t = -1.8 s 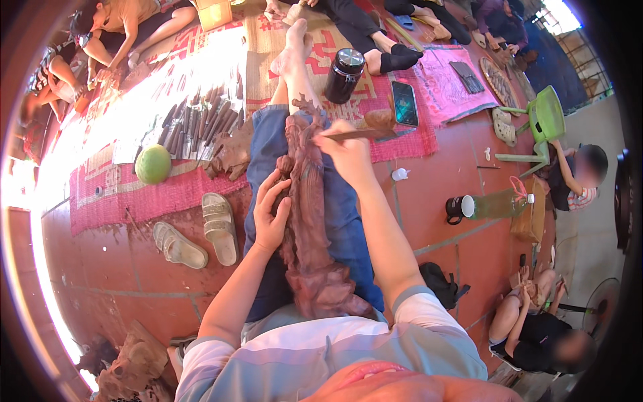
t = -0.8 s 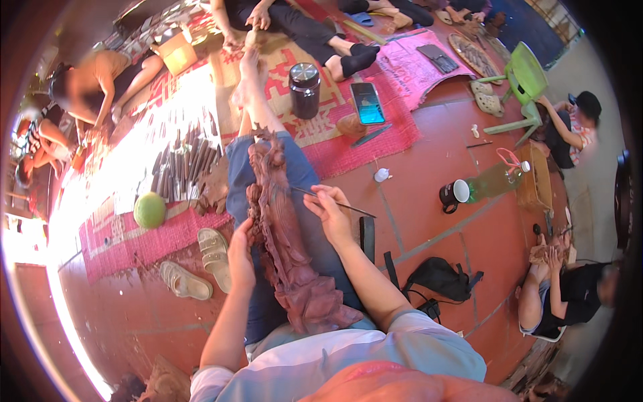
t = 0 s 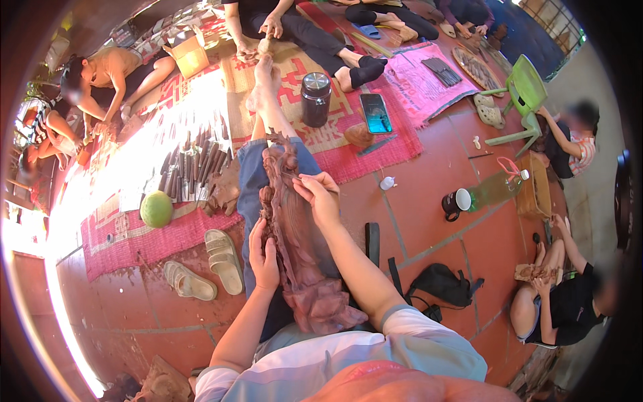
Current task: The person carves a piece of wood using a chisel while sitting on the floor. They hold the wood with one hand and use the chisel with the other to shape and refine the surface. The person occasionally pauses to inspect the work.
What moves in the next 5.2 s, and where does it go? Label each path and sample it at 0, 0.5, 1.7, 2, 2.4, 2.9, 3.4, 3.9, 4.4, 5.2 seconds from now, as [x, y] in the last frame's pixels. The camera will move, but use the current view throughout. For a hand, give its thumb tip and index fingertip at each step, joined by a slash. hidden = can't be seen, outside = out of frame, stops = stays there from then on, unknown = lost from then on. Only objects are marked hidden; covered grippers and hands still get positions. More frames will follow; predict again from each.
flat metal chisel: [315, 186] [323, 185] [340, 195] [352, 199] [349, 201] [317, 203] [312, 213] [307, 236] [309, 227] [316, 225]
left hand: [270, 241]/[264, 222] [268, 241]/[262, 222] [259, 259]/[268, 252] [273, 263]/[279, 251] [301, 275]/[272, 247] stops
right hand: [306, 178]/[308, 180] [314, 179]/[316, 184] [333, 186]/[334, 187] [335, 185]/[337, 187] [330, 191]/[331, 187] [305, 202]/[305, 199] [297, 209]/[294, 194] [293, 219]/[288, 208] stops

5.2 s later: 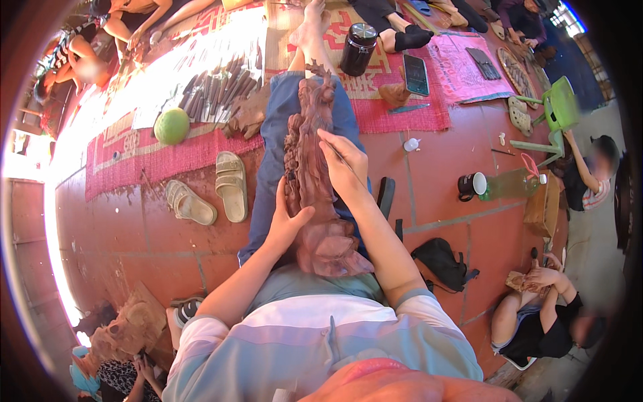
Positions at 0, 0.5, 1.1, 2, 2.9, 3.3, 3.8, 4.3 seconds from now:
carved reddish-brown wooden statue: [313, 176] [314, 173] [310, 168] [312, 165] [300, 168] [315, 172] stops
flat metal chisel: [340, 157] [372, 157] [365, 169] [362, 166] [360, 164] [375, 173] [378, 174] [350, 180]
left hand: [311, 208]/[284, 177] [304, 205]/[284, 176] [285, 134]/[294, 121] [258, 155]/[266, 160] [279, 199]/[285, 191] [292, 199]/[302, 196] [296, 186]/[308, 196] [311, 210]/[308, 197]
right hand: [321, 145]/[319, 133] [350, 148]/[344, 141] [352, 153]/[347, 151] [348, 149]/[346, 152] [349, 149]/[342, 149] [370, 157]/[363, 156] [357, 160]/[357, 156] [322, 162]/[325, 159]

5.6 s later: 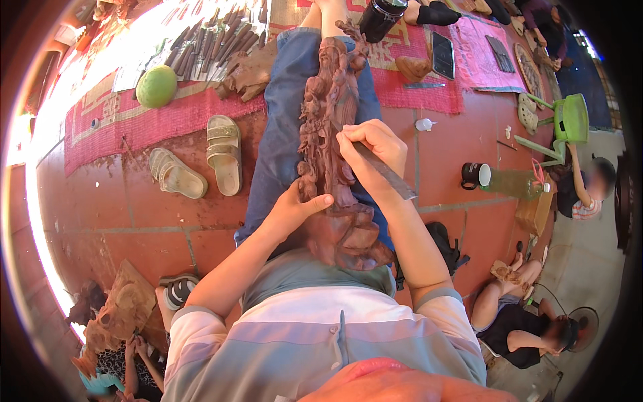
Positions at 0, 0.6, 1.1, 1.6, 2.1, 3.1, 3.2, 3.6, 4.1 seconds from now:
flat metal chisel: [376, 165] [364, 182] [364, 185] [364, 183] [356, 184] [353, 189] [356, 183] [380, 171] [377, 165]
right hand: [341, 141]/[349, 142] [338, 145]/[345, 147] [339, 148]/[346, 148] [338, 148]/[345, 148] [336, 150]/[340, 148] [337, 154]/[336, 148] [336, 153]/[338, 151] [345, 145]/[351, 145] [344, 144]/[348, 144]

